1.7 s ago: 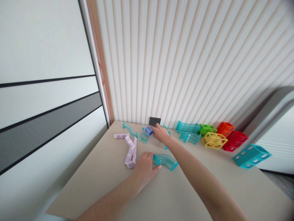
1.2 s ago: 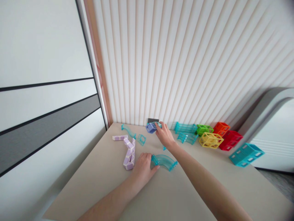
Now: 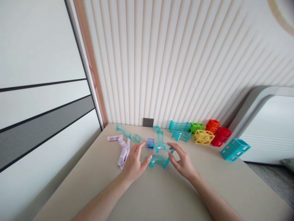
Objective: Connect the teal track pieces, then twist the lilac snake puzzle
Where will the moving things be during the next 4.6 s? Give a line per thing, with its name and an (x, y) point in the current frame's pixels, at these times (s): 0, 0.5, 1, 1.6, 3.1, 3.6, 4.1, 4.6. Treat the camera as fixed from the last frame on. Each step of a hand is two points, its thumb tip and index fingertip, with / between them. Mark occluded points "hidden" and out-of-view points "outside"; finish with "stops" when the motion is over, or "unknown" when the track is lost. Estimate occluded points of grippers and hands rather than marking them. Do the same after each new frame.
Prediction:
left hand: (148, 156)/(145, 144) (150, 164)/(150, 153) (152, 161)/(149, 148) (151, 161)/(149, 149) (151, 161)/(149, 150) (149, 163)/(146, 151) (150, 163)/(146, 161) (149, 163)/(146, 161)
right hand: (169, 153)/(167, 143) (167, 162)/(164, 151) (165, 164)/(163, 154) (166, 165)/(164, 155) (165, 163)/(168, 150) (163, 169)/(167, 160) (164, 165)/(169, 165) (164, 166)/(169, 164)

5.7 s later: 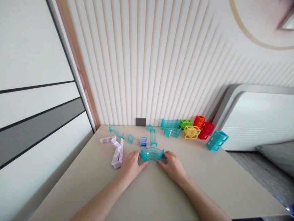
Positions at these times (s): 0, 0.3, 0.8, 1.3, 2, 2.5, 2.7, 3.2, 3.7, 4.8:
curved teal track tube: (152, 153) (162, 152) (176, 143) (175, 142) stops
left hand: (145, 161)/(141, 158) (145, 160)/(141, 158) (144, 159)/(141, 158) (145, 160)/(141, 160) (144, 160)/(141, 160) (144, 160)/(141, 161) (144, 160)/(141, 161) (144, 159)/(142, 161) (142, 159)/(142, 161) (124, 133)/(122, 130)
right hand: (158, 160)/(162, 160) (168, 159)/(171, 158) (181, 148)/(182, 147) (180, 148)/(182, 145) (180, 146)/(182, 145) (180, 146)/(182, 145) (180, 146)/(182, 145) (181, 145)/(182, 145) (178, 149)/(175, 148) (155, 145)/(155, 142)

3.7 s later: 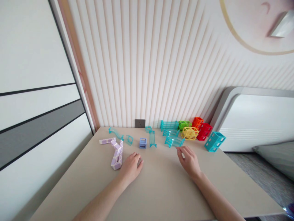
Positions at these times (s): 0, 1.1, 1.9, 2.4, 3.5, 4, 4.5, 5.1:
wavy teal half-track piece: (116, 133) (113, 131) (118, 127) (135, 128) (150, 138) (149, 140) (144, 139) (141, 138)
wavy teal half-track piece: (153, 138) (153, 136) (152, 136) (154, 134) (159, 133) (154, 134) (154, 134) (150, 138)
left hand: (141, 160)/(142, 162) (124, 134)/(122, 132) (122, 133)/(124, 133) (131, 134)/(133, 132) (143, 146)/(140, 140) (149, 152)/(151, 149) (146, 148)/(147, 144) (148, 149)/(149, 142)
right hand: (178, 150)/(174, 149) (154, 146)/(154, 143) (154, 148)/(153, 143) (158, 145)/(157, 141) (157, 148)/(159, 137) (154, 150)/(155, 140) (154, 149)/(154, 139) (152, 154)/(151, 143)

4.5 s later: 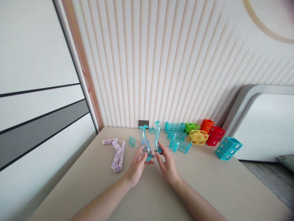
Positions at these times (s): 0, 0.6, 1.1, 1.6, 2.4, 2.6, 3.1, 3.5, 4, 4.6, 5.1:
wavy teal half-track piece: (157, 137) (152, 141) (151, 141) (159, 139) (157, 139) (158, 139) (159, 138) (157, 140) (152, 140) (145, 140) (143, 141)
right hand: (156, 153)/(157, 142) (154, 159)/(153, 147) (154, 160)/(153, 148) (167, 149)/(162, 144) (167, 146)/(162, 145) (168, 146)/(164, 147) (169, 146)/(165, 147) (166, 147)/(163, 149) (162, 147)/(158, 150) (158, 151)/(153, 145) (151, 157)/(151, 145)

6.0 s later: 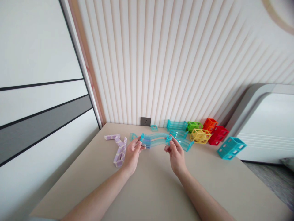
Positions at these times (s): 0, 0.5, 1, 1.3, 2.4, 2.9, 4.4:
wavy teal half-track piece: (155, 141) (156, 142) (159, 142) (159, 142) (152, 150) (153, 151) (153, 155)
wavy teal half-track piece: (155, 138) (156, 139) (159, 138) (159, 140) (152, 147) (153, 147) (153, 150)
left hand: (141, 141)/(142, 136) (143, 142)/(145, 140) (147, 145)/(145, 139) (149, 150)/(146, 140) (145, 146)/(140, 136) (148, 149)/(144, 139) (146, 154)/(144, 141)
right hand: (171, 140)/(169, 135) (171, 141)/(170, 135) (173, 141)/(172, 133) (177, 140)/(172, 133) (162, 149)/(164, 136) (162, 148)/(165, 136) (158, 157)/(166, 141)

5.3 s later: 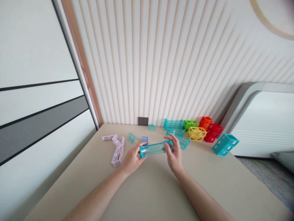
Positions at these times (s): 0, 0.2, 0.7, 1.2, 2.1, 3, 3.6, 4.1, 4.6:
small blue cube frame: (145, 141) (145, 141) (145, 141) (145, 141) (145, 141) (145, 141) (145, 141) (147, 141) (149, 153)
wavy teal half-track piece: (156, 150) (156, 151) (156, 150) (147, 153) (182, 154) (182, 157) (185, 160) stops
wavy teal half-track piece: (156, 147) (156, 149) (156, 147) (148, 150) (182, 151) (182, 153) (185, 156) stops
left hand: (147, 156)/(147, 143) (148, 158)/(147, 150) (148, 154)/(145, 146) (148, 153)/(145, 146) (152, 162)/(156, 160) (151, 164)/(154, 165) (149, 158)/(152, 160) (140, 146)/(140, 138) (147, 155)/(149, 149)
right hand: (166, 143)/(169, 134) (170, 141)/(166, 139) (171, 141)/(165, 142) (150, 156)/(150, 145) (178, 157)/(174, 150) (184, 157)/(174, 153) (156, 149)/(152, 144) (147, 141)/(148, 133) (147, 158)/(148, 144)

